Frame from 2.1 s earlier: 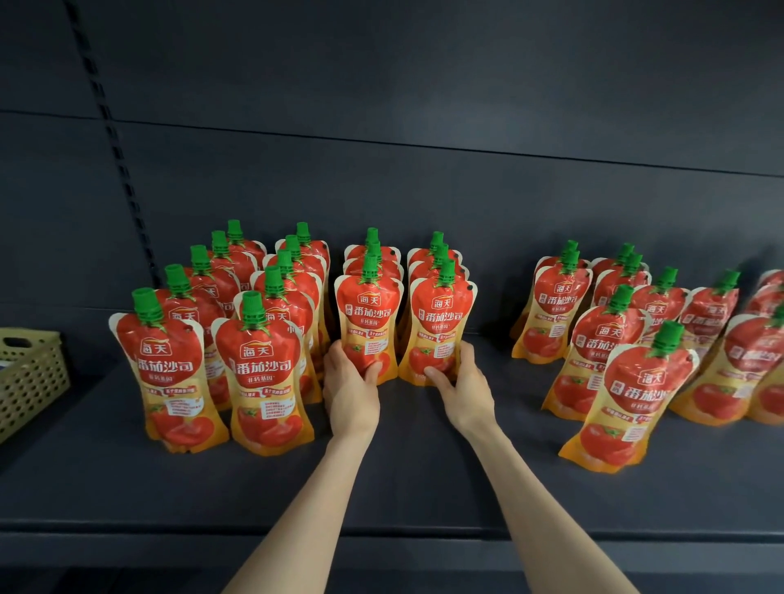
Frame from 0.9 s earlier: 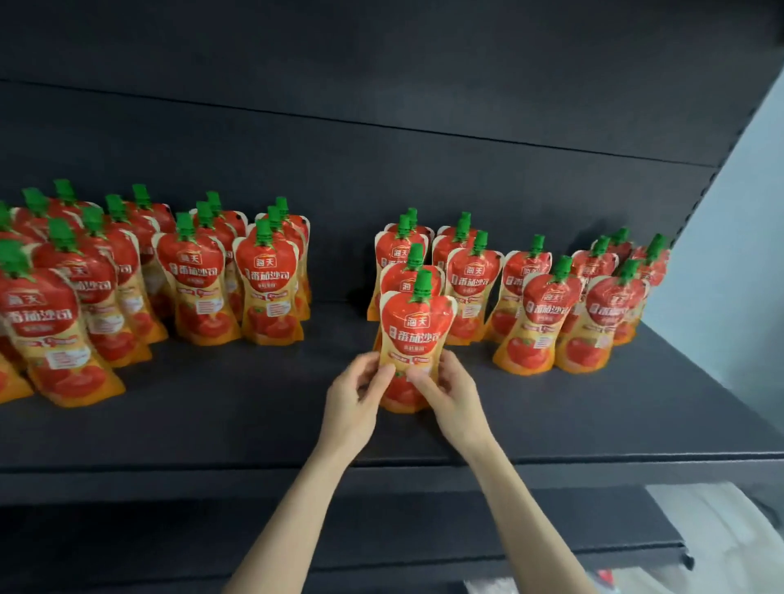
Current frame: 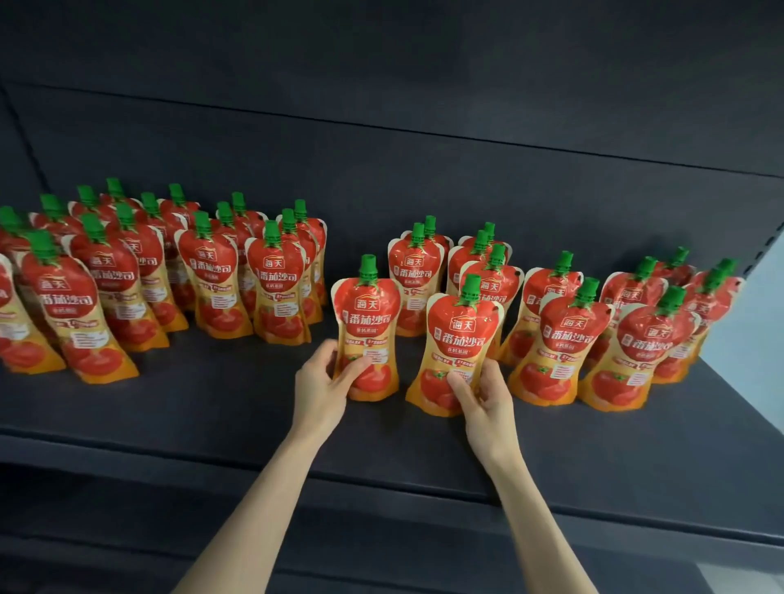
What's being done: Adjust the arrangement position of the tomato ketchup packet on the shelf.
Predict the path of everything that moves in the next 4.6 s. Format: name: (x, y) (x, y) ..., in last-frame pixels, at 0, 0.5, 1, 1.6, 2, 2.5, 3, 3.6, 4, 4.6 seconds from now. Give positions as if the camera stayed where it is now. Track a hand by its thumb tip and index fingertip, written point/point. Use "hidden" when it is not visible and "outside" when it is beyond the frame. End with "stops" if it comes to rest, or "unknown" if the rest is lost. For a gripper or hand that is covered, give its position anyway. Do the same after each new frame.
red ketchup pouch with green cap: (456, 350) (296, 325) (262, 319) (252, 309) (251, 308) (251, 307) (249, 307) (254, 285) stops
red ketchup pouch with green cap: (366, 334) (216, 313) (194, 309) (186, 301) (183, 299) (188, 299) (189, 299) (170, 273) stops
red ketchup pouch with green cap: (492, 289) (492, 289) (492, 289) (492, 289) (492, 289) (492, 289) (492, 289) (492, 289) (492, 289) (481, 305)
left hand: (369, 355)/(359, 350) (219, 335)/(217, 324) (206, 341)/(187, 314) (199, 330)/(176, 303) (202, 325)/(169, 296) (204, 324)/(181, 296) (203, 325)/(180, 295) (178, 339)/(156, 308) (346, 354)/(351, 344) (498, 323)/(460, 303)
right hand: (451, 372)/(455, 358) (296, 343)/(301, 336) (253, 354)/(274, 329) (249, 341)/(270, 324) (250, 337)/(273, 320) (252, 338)/(275, 322) (252, 340)/(276, 322) (276, 357)/(293, 341) (420, 362)/(414, 354) (557, 355)/(593, 332)

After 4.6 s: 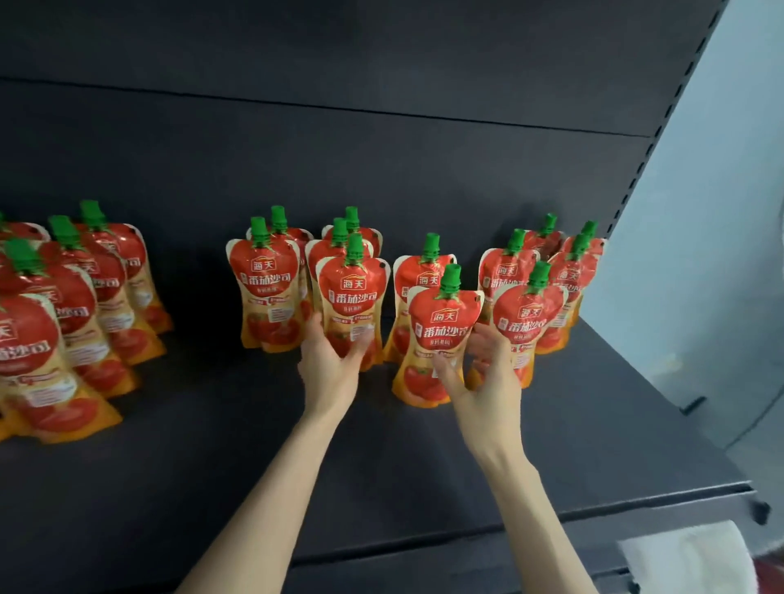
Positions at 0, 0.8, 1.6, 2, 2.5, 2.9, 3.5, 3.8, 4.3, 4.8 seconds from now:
red ketchup pouch with green cap: (353, 306) (148, 410) outside outside outside outside outside outside outside outside
red ketchup pouch with green cap: (436, 343) (263, 405) outside outside outside outside outside outside outside outside
left hand: (372, 325)/(331, 306) (161, 428)/(147, 400) outside outside outside outside outside outside outside (222, 369)/(210, 346)
right hand: (433, 356)/(466, 325) (257, 419)/(271, 405) outside outside/(1, 442) outside outside/(8, 439) outside/(10, 437) outside/(23, 433) (26, 518)/(48, 490) (299, 354)/(295, 350)

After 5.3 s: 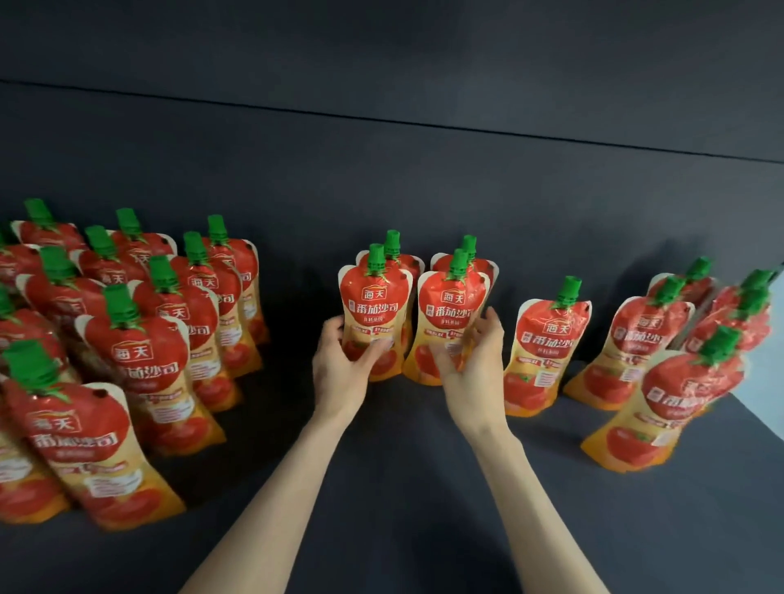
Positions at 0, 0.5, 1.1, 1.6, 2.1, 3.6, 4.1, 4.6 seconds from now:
red ketchup pouch with green cap: (374, 318) (331, 318) (314, 306) (312, 302) (309, 257) stops
red ketchup pouch with green cap: (446, 323) (410, 327) (393, 320) (393, 320) (394, 319) (308, 321) stops
red ketchup pouch with green cap: (472, 269) (472, 269) (472, 269) (472, 269) (472, 269) (387, 329) stops
left hand: (389, 337)/(351, 315) (342, 335)/(312, 311) (320, 325)/(290, 298) (316, 324)/(288, 300) (308, 323)/(288, 305) (315, 338)/(298, 317) (313, 343)/(294, 316) (309, 346)/(292, 319)
right hand: (434, 341)/(478, 300) (401, 336)/(422, 314) (380, 336)/(400, 314) (383, 339)/(404, 319) (394, 333)/(402, 322) (376, 348)/(403, 328) (372, 354)/(394, 334) (373, 355)/(392, 335)

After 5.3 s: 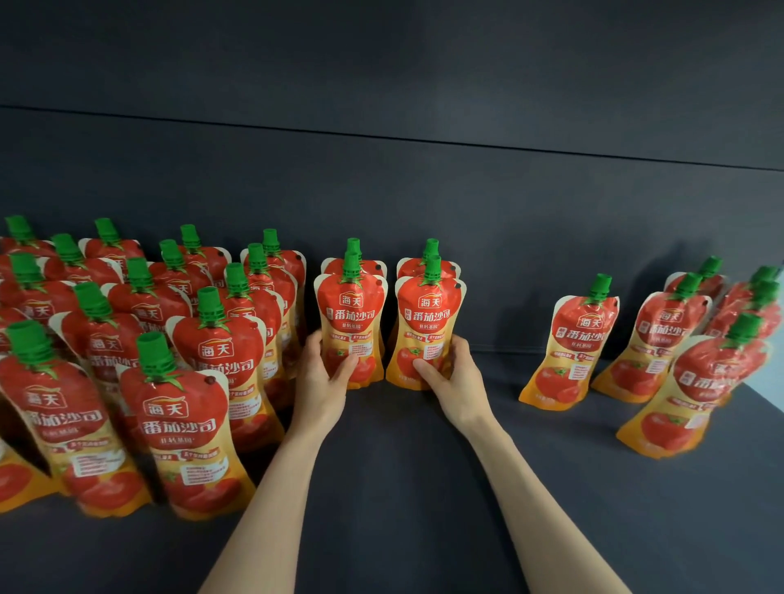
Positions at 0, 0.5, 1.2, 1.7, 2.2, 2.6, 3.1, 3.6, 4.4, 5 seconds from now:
red ketchup pouch with green cap: (350, 327) (352, 295) stops
red ketchup pouch with green cap: (425, 329) (432, 300) stops
red ketchup pouch with green cap: (572, 349) (572, 349) (584, 356) (487, 391) (353, 375) (345, 371) (343, 359) (344, 356) (348, 329) (348, 329)
red ketchup pouch with green cap: (692, 394) (692, 394) (698, 391) (587, 392) (437, 380) (429, 373) (425, 361) (424, 358) (431, 337) (431, 337)
left hand: (356, 351)/(330, 323) (461, 384)/(452, 357) (590, 372)/(564, 363) (487, 410)/(470, 392) (353, 394)/(343, 375) (354, 407)/(322, 371) (350, 393)/(320, 361) (350, 391)/(320, 357) (351, 410)/(322, 372) (612, 418)/(608, 402)
right hand: (414, 357)/(436, 334) (549, 383)/(552, 367) (685, 414)/(700, 388) (573, 413)/(577, 401) (425, 396)/(438, 383) (418, 410)/(443, 378) (416, 395)/(438, 366) (416, 393)/(438, 363) (443, 407)/(458, 379) (693, 421)/(687, 415)

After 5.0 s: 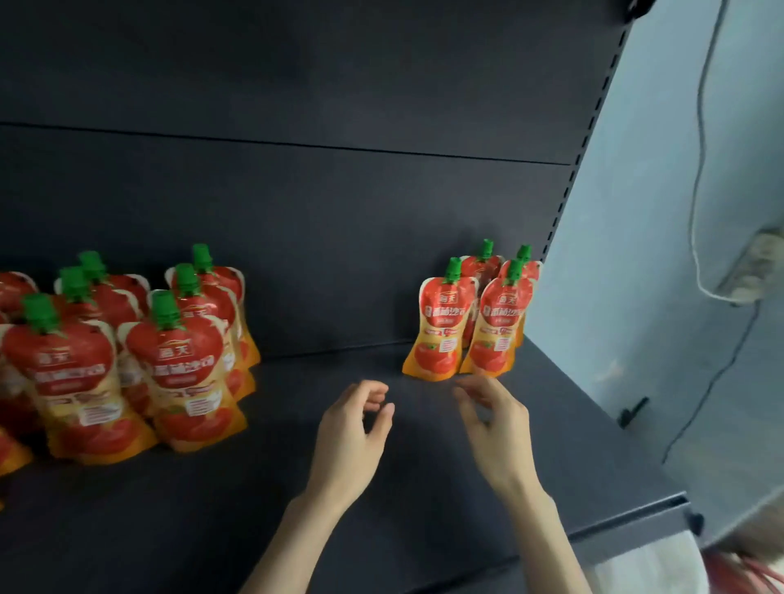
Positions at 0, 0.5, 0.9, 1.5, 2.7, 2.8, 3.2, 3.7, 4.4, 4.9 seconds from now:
red ketchup pouch with green cap: (441, 326) (445, 320) (446, 327) (260, 446) (53, 454) (51, 449) (48, 441) (48, 440) (42, 442) (15, 420)
red ketchup pouch with green cap: (499, 325) (500, 321) (497, 326) (367, 413) (177, 434) (178, 427) (185, 416) (184, 417) (178, 421) (177, 397)
left hand: (391, 403)/(389, 388) (463, 340)/(429, 330) (459, 345)/(441, 332) (273, 470)/(264, 443) (70, 499)/(34, 454) (68, 491)/(29, 449) (62, 482)/(32, 443) (64, 483)/(32, 444) (61, 485)/(28, 442) (34, 509)/outside
right hand: (458, 391)/(451, 387) (506, 333)/(520, 319) (498, 341)/(502, 331) (368, 434)/(371, 423) (159, 480)/(195, 436) (162, 471)/(202, 425) (174, 457)/(213, 411) (172, 467)/(211, 417) (165, 472)/(209, 416) (176, 477)/(226, 421)

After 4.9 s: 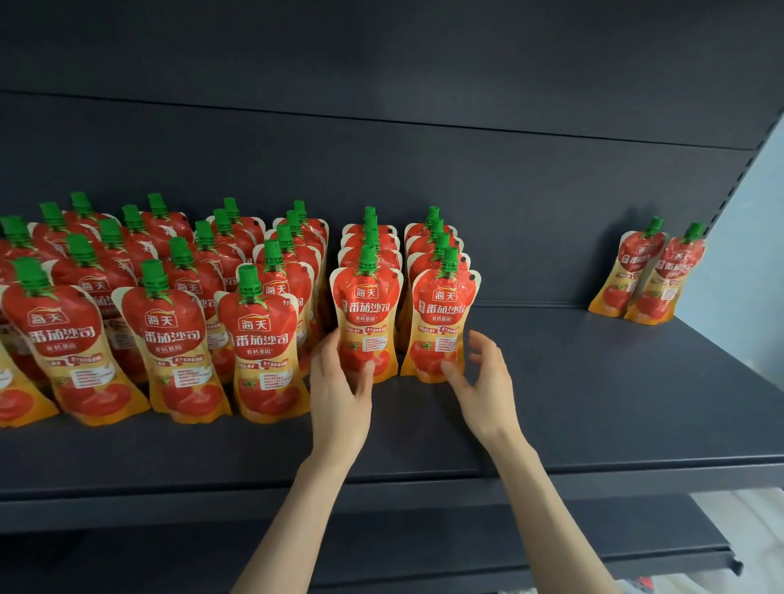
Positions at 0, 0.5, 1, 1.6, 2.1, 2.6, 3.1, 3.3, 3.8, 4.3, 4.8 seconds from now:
red ketchup pouch with green cap: (627, 272) (627, 272) (627, 272) (622, 270) (655, 309) (562, 404) (398, 382) (382, 359) (369, 352) stops
red ketchup pouch with green cap: (666, 279) (666, 279) (666, 279) (661, 279) (691, 304) (615, 381) (482, 372) (462, 353) (449, 353) stops
left hand: (371, 358)/(341, 328) (531, 376)/(530, 366) (687, 344)/(683, 337) (635, 277)/(620, 278) (671, 307)/(644, 316) (573, 401)/(552, 404) (422, 396)/(399, 369) (398, 377)/(382, 355) (378, 388)/(351, 350) stops
right hand: (441, 359)/(465, 330) (614, 375)/(610, 367) (743, 338)/(738, 334) (663, 285)/(668, 278) (703, 302)/(688, 311) (632, 378)/(619, 400) (478, 385)/(475, 374) (458, 369)/(455, 352) (430, 393)/(449, 364) (437, 390)/(455, 365) (438, 390)/(457, 363)

